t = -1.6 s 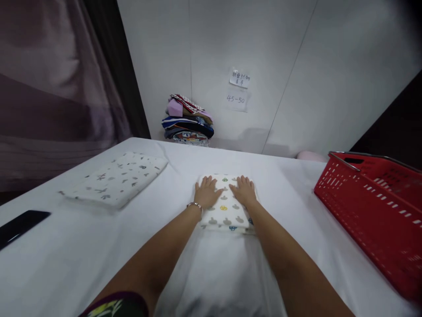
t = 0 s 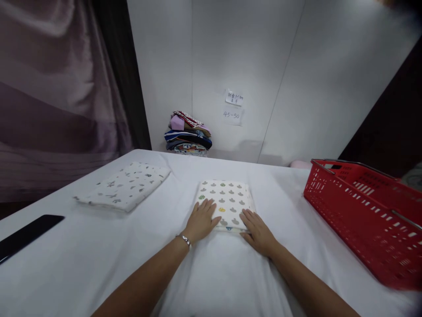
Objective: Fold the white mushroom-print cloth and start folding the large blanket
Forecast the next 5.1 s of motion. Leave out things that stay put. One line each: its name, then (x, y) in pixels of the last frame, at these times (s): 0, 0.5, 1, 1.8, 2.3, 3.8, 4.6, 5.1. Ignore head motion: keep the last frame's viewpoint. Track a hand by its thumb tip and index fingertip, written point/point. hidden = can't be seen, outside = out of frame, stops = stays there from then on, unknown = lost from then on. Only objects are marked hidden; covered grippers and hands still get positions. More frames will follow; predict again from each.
white mushroom-print cloth: (224, 203) (223, 203) (224, 204) (223, 204) (215, 199) stops
left hand: (219, 217)/(218, 205) (218, 219)/(217, 207) (217, 197)/(213, 189) (207, 194)/(200, 193) (210, 198)/(209, 192) (233, 212)/(232, 212) (234, 214)/(233, 213) (236, 218)/(233, 216)
right hand: (244, 233)/(240, 216) (227, 208)/(229, 197) (230, 194)/(234, 185) (247, 210)/(252, 198) (250, 202)/(250, 196) (238, 215)/(240, 219) stops

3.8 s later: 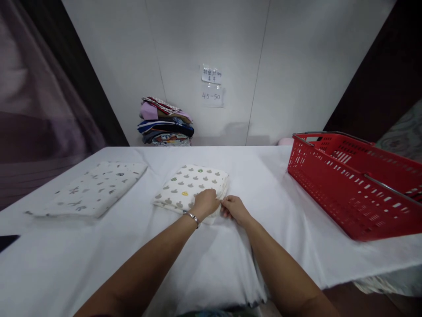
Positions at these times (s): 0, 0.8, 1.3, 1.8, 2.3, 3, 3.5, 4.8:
left hand: (215, 200)/(215, 200) (216, 202)/(216, 200) (218, 205)/(216, 204) (214, 203)/(215, 202) (222, 206)/(217, 203) (215, 205)/(217, 202) stops
right hand: (221, 202)/(223, 205) (221, 203)/(223, 205) (222, 204)/(222, 205) (221, 202)/(222, 206) (222, 203)/(223, 208) (223, 204)/(222, 204) (223, 200)/(224, 203) (223, 200)/(226, 196)

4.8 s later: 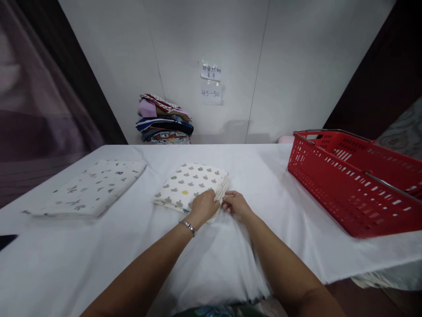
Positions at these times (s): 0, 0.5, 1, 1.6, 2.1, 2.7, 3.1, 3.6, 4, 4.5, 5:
left hand: (215, 201)/(214, 200) (215, 201)/(214, 201) (222, 203)/(215, 200) (215, 202)/(214, 199) (217, 203)/(215, 200) (220, 191)/(217, 191) (218, 191)/(217, 192) (219, 187)/(217, 192) (219, 187)/(217, 191) (220, 199)/(221, 198) (162, 205)/(171, 189)
right hand: (223, 198)/(226, 194) (222, 198)/(228, 191) (223, 196)/(227, 191) (222, 197)/(225, 196) (222, 193)/(222, 196) (222, 193)/(220, 195) (223, 191)/(222, 193) (223, 187)/(221, 191) (221, 189)/(222, 192) (219, 188)/(222, 194) (221, 191)/(223, 195)

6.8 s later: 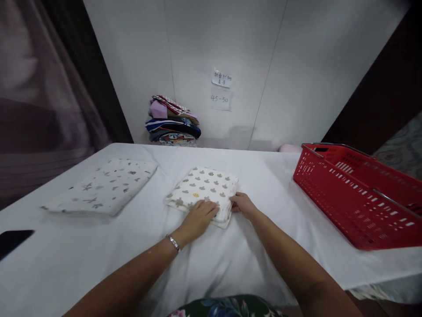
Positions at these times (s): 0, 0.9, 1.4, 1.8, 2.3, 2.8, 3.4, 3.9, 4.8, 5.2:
left hand: (209, 216)/(219, 212) (218, 225)/(230, 216) (225, 223)/(229, 215) (231, 199)/(228, 198) (232, 200)/(231, 201) (236, 213)/(234, 209) (174, 205)/(177, 192) (169, 202)/(176, 193) (202, 196)/(198, 187) (202, 197)/(198, 187)

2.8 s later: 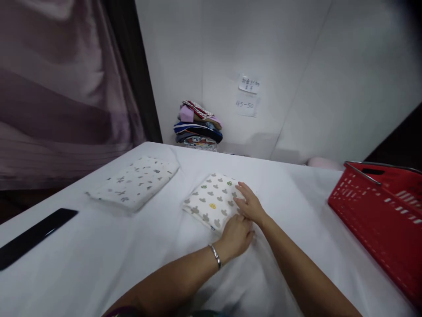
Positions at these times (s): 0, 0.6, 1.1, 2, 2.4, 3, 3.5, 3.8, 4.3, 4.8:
white mushroom-print cloth: (218, 201) (223, 205) (222, 203) (221, 209) (219, 208) (219, 209) (220, 206) (223, 206) (239, 203) (239, 202)
left hand: (253, 233)/(252, 227) (190, 210)/(194, 196) (185, 205)/(192, 197) (217, 205)/(214, 194) (217, 205)/(214, 194) (217, 205)/(214, 194) (216, 204)/(213, 194) (202, 194)/(196, 190) (217, 210)/(211, 199) (224, 225)/(225, 209)
right hand: (237, 200)/(236, 188) (225, 212)/(226, 199) (215, 232)/(215, 212) (228, 191)/(232, 182) (220, 185)/(223, 176) (222, 184)/(224, 177) (245, 193)/(246, 192) (248, 192)/(249, 188) (256, 186)/(261, 177) (249, 215)/(245, 205)

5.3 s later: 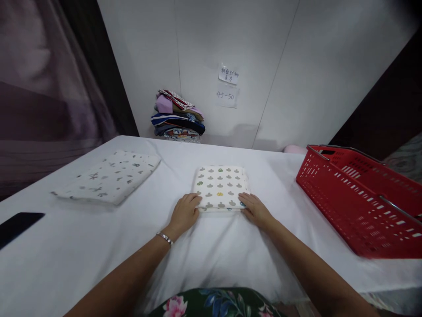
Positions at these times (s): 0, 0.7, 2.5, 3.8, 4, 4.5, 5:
left hand: (194, 209)/(202, 200) (191, 207)/(197, 194) (215, 175)/(209, 168) (206, 183)/(199, 180) (205, 188)/(196, 182) (208, 169)/(208, 172) (214, 172)/(214, 166)
right hand: (243, 210)/(237, 198) (244, 210)/(237, 199) (226, 177)/(231, 170) (249, 191)/(255, 182) (252, 194)/(256, 187) (218, 220)/(217, 201) (221, 221)/(217, 203)

